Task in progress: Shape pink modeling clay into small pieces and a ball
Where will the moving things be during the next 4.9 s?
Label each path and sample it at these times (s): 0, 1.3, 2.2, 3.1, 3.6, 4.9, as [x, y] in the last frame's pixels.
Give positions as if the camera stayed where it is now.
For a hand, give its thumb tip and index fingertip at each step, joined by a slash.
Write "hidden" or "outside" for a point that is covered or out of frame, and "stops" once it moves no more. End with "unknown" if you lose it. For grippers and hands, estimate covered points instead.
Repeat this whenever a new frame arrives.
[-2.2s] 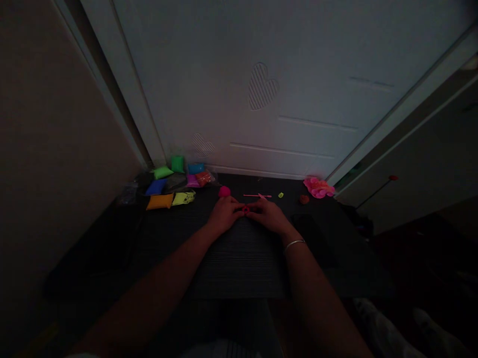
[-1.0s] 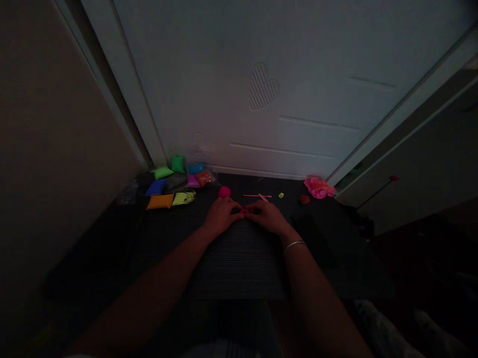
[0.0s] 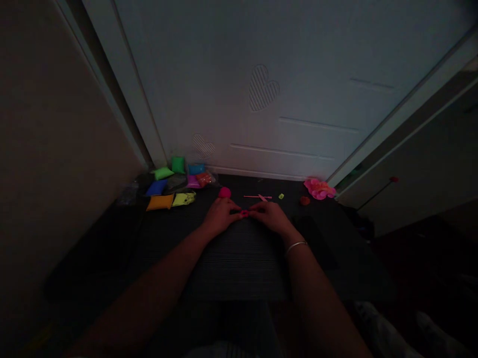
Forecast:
small pink clay piece: [245, 214] [245, 214] [244, 214] [243, 207] [245, 208] [245, 203]
left hand: [243, 216]/[241, 209] [242, 216]/[241, 211] [238, 212]/[240, 209] [241, 207]/[243, 202] stops
right hand: [250, 213]/[248, 212] [250, 215]/[246, 213] [244, 220]/[245, 211] [245, 214]/[240, 201] [242, 215]/[240, 200] [246, 205]/[245, 201]

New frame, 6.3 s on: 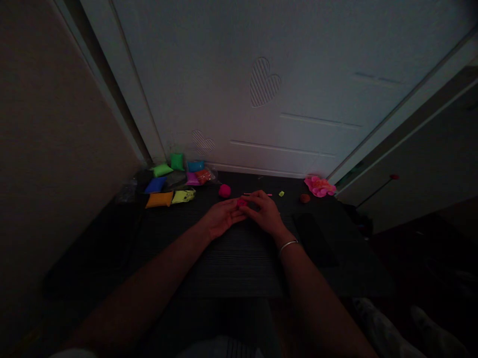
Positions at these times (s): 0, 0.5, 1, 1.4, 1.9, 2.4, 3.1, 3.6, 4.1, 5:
yellow clay packet: [183, 196] [183, 196] [183, 196] [183, 196] [183, 196] [183, 196] [183, 196] [183, 196] [203, 197] [237, 199]
left hand: [239, 202]/[244, 200] [239, 203]/[244, 200] [241, 203]/[245, 199] [243, 204]/[245, 200] [238, 205]/[242, 200] [238, 203]/[243, 201] [236, 200]/[243, 199] [209, 178]/[211, 174] [193, 191]/[188, 193] [237, 212]/[238, 195]
right hand: [242, 208]/[240, 197] [242, 208]/[241, 195] [245, 205]/[243, 201] [246, 204]/[243, 202] [239, 212]/[239, 197] [241, 209]/[240, 199] [242, 208]/[241, 198] [247, 206]/[248, 198] [254, 198]/[254, 191] [242, 207]/[241, 200]

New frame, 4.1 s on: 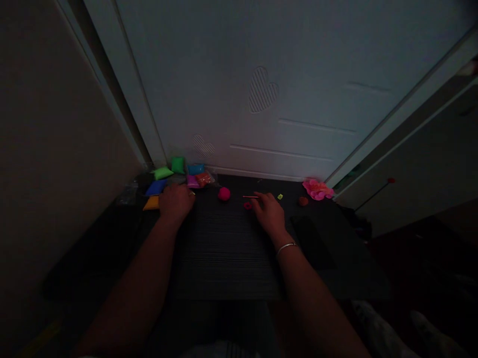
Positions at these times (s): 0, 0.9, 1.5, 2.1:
yellow clay packet: [203, 200] [237, 202] [233, 203] [232, 204]
left hand: [193, 194]/[188, 196] [236, 214]/[238, 198] [240, 207]/[236, 204] [232, 195]/[230, 201]
right hand: [253, 200]/[253, 194] [241, 209]/[241, 203] [244, 204]/[247, 210] [242, 207]/[237, 206]

